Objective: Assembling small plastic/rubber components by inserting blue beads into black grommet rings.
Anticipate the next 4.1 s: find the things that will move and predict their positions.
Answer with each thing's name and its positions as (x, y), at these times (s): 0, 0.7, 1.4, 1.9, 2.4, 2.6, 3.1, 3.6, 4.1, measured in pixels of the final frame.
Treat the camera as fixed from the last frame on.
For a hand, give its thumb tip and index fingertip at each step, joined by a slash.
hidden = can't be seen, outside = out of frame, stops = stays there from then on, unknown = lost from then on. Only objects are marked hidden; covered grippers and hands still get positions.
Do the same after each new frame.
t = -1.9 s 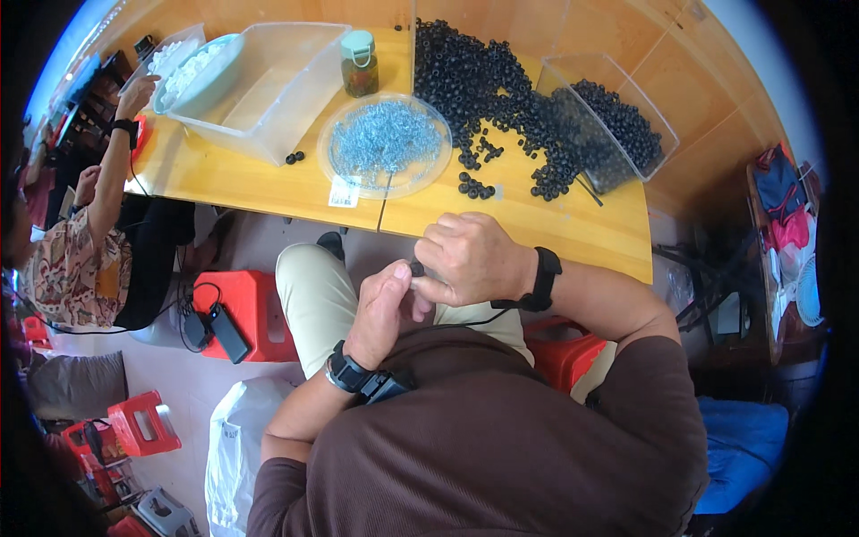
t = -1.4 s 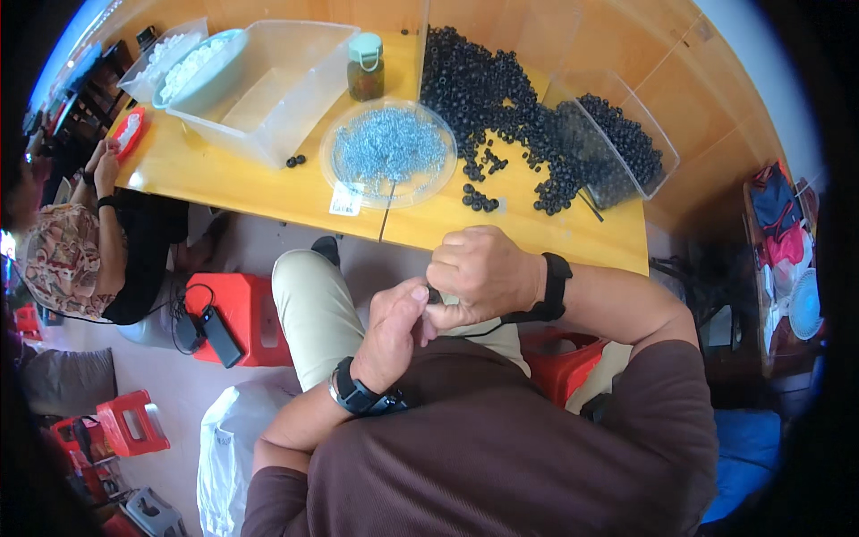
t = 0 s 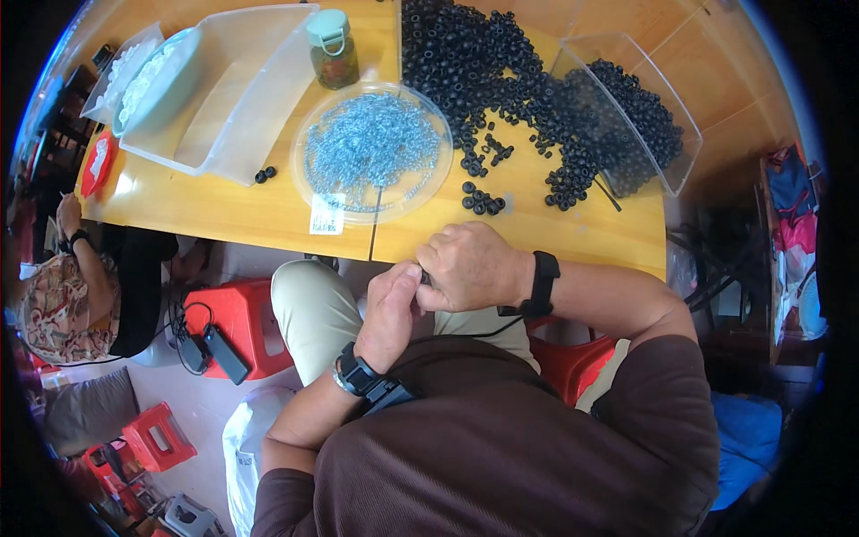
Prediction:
black round grommet ring: (425, 278) (438, 198) (440, 108) (430, 110) (429, 112) (429, 111) (432, 114) (430, 115) (424, 113)
left hand: (410, 265)/(425, 293) (425, 184)/(453, 192) (423, 98)/(445, 117) (413, 102)/(437, 109) (410, 103)/(434, 110) (410, 102)/(434, 107) (413, 103)/(444, 102) (415, 100)/(441, 113) (409, 98)/(439, 108)
right hand: (421, 283)/(441, 266) (447, 180)/(424, 163) (462, 82)/(453, 81) (458, 92)/(441, 88) (448, 97)/(439, 100) (451, 94)/(442, 94) (447, 101)/(437, 96) (443, 104)/(433, 102) (434, 104)/(428, 97)

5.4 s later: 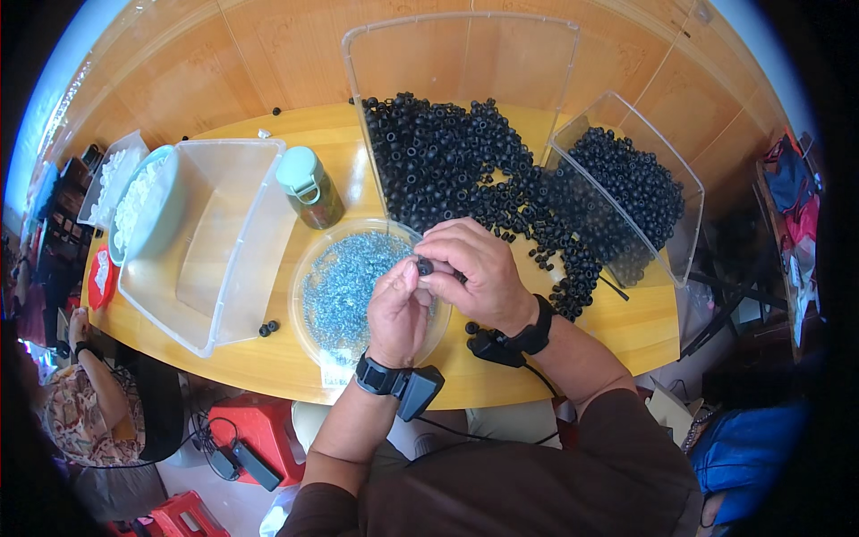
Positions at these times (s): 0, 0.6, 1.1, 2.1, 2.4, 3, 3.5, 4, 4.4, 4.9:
black round grommet ring: (424, 267) (416, 263) (557, 179) hidden hidden hidden hidden hidden hidden hidden
black round grommet ring: hidden hidden hidden (440, 257) (437, 264) (412, 253) (369, 247) (372, 247) (386, 252) (404, 261)
left hand: (408, 266)/(435, 261) (397, 263)/(421, 261) (392, 254)/(428, 262) (423, 259)/(446, 258) (423, 260)/(445, 255) (399, 252)/(423, 260) (351, 252)/(378, 248) (355, 252)/(378, 247) (366, 254)/(388, 251) (388, 255)/(408, 262)
right hand: (428, 272)/(426, 249) (425, 269)/(420, 252) (572, 172)/(571, 164) (452, 263)/(444, 240) (447, 270)/(436, 252) (482, 250)/(482, 249) (444, 305)/(447, 301) (430, 309)/(438, 304) (428, 256)/(436, 260) (427, 250)/(433, 256)

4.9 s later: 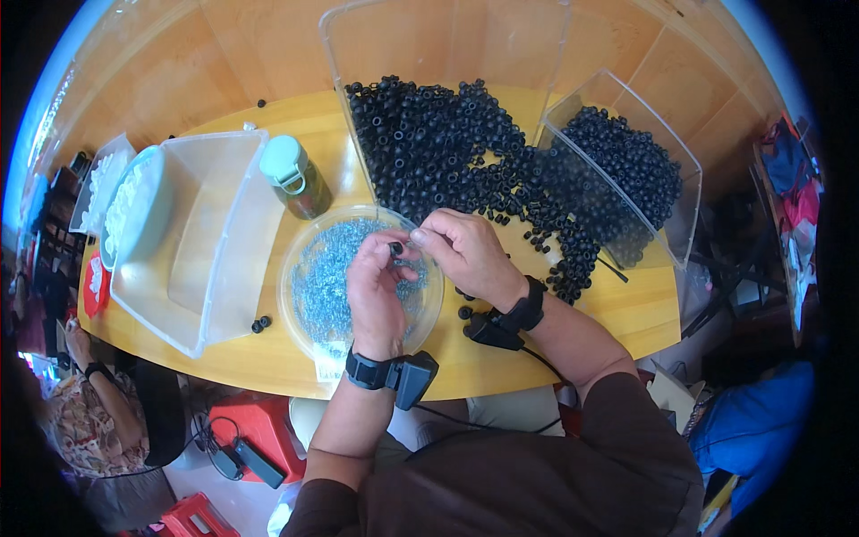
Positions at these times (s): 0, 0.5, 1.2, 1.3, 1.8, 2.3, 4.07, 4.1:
right hand: (419, 236)/(426, 242) (423, 231)/(423, 235) (430, 234)/(422, 228) (431, 238)/(423, 232) (420, 252)/(405, 238) (482, 217)/(473, 206) (423, 215)/(409, 211) (423, 216)/(410, 211)

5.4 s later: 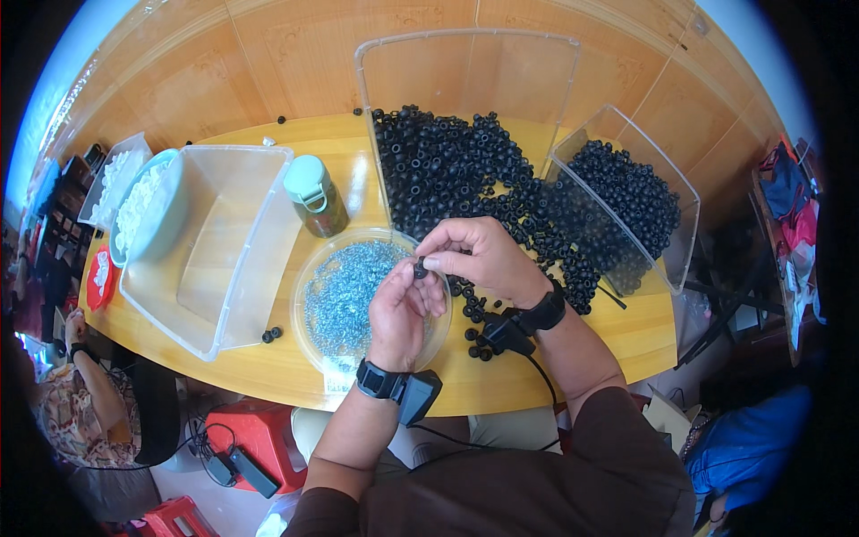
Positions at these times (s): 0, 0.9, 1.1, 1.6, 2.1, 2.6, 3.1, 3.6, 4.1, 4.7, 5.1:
left hand: (404, 264)/(427, 273) (390, 261)/(413, 254) (391, 262)/(414, 257) (388, 262)/(411, 260) (389, 264)/(412, 261) (392, 261)/(414, 255) (391, 261)/(419, 254) (394, 264)/(427, 264) (392, 269)/(418, 277) (384, 263)/(420, 269) (382, 260)/(414, 267)
right hand: (432, 258)/(424, 257) (413, 272)/(408, 249) (414, 272)/(411, 249) (410, 270)/(411, 248) (411, 272)/(409, 257) (412, 275)/(403, 256) (417, 271)/(412, 252) (420, 270)/(419, 252) (416, 276)/(415, 266) (611, 158)/(617, 138) (498, 239)/(498, 235)

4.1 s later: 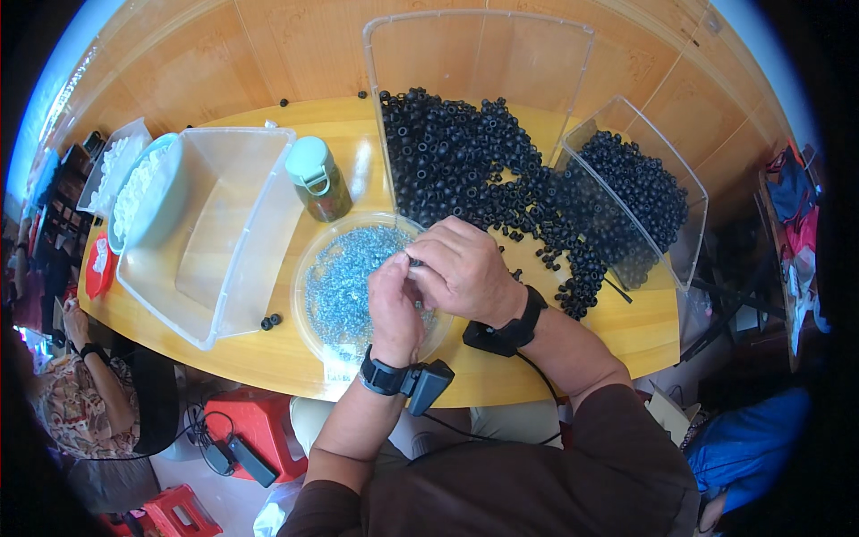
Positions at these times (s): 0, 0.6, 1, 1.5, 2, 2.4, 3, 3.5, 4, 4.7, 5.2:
black round grommet ring: hidden hidden hidden hidden (436, 246) (431, 253) (403, 246) (400, 245) (362, 246) (383, 307) (382, 304)
tiny blue spring-like bead: hidden hidden hidden hidden hidden hidden hidden hidden hidden (396, 266) (388, 304)
left hand: (396, 257)/(422, 264) (387, 249)/(424, 256) (384, 247)/(418, 254) (384, 248)/(417, 254) (416, 251)/(439, 246) (415, 250)/(438, 239) (387, 246)/(411, 250) (382, 246)/(405, 248) (342, 252)/(374, 246) (370, 309)/(388, 304) (371, 306)/(391, 303)
right hand: (420, 264)/(419, 253) (622, 148)/(629, 129) (504, 227)/(503, 224) (472, 234)/(476, 229) (448, 253)/(430, 223) (442, 255)/(423, 236) (498, 225)/(494, 218) (497, 245)/(498, 239) (442, 283)/(439, 274) (400, 271)/(413, 279) (392, 299)/(409, 308)

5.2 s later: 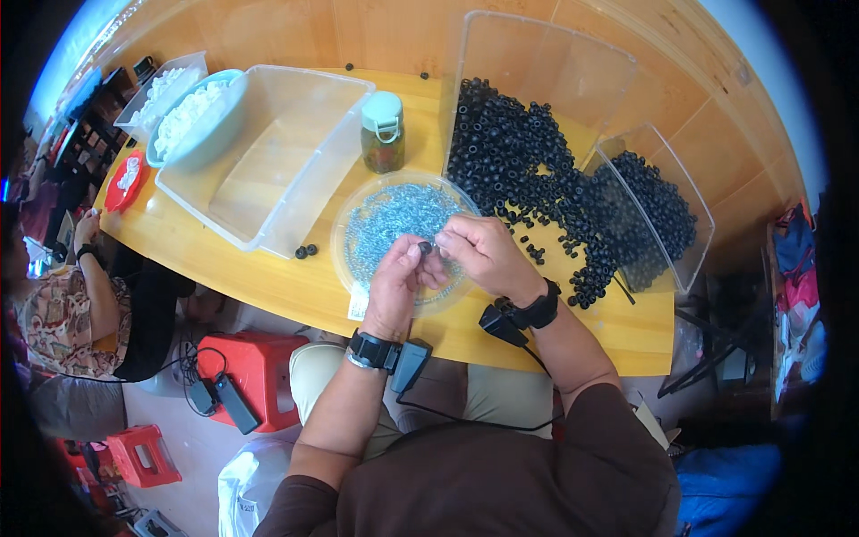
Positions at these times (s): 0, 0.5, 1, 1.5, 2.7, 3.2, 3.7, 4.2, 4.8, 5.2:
black round grommet ring: (424, 247) (425, 258) (416, 248) (438, 255) (417, 249) (413, 250) (414, 250) (412, 250) stops
small black plug insert: hidden hidden hidden hidden (431, 221) (416, 239) (415, 238) hidden hidden hidden
left hand: (414, 246)/(432, 249) (420, 253)/(439, 256) (401, 246)/(420, 249) (423, 254)/(440, 254) (403, 247)/(425, 251) (398, 246)/(423, 252) (399, 247)/(423, 254) (401, 247)/(423, 256) (390, 247)/(411, 244) (393, 249)/(413, 248)
right hand: (441, 237)/(451, 252) (424, 249)/(431, 268) (525, 220)/(530, 220) (510, 226)/(507, 225) (440, 220)/(428, 212) (425, 236)/(416, 232) (427, 238)/(418, 233) (425, 242)/(418, 237) (410, 259)/(404, 233) (410, 260)/(408, 240)

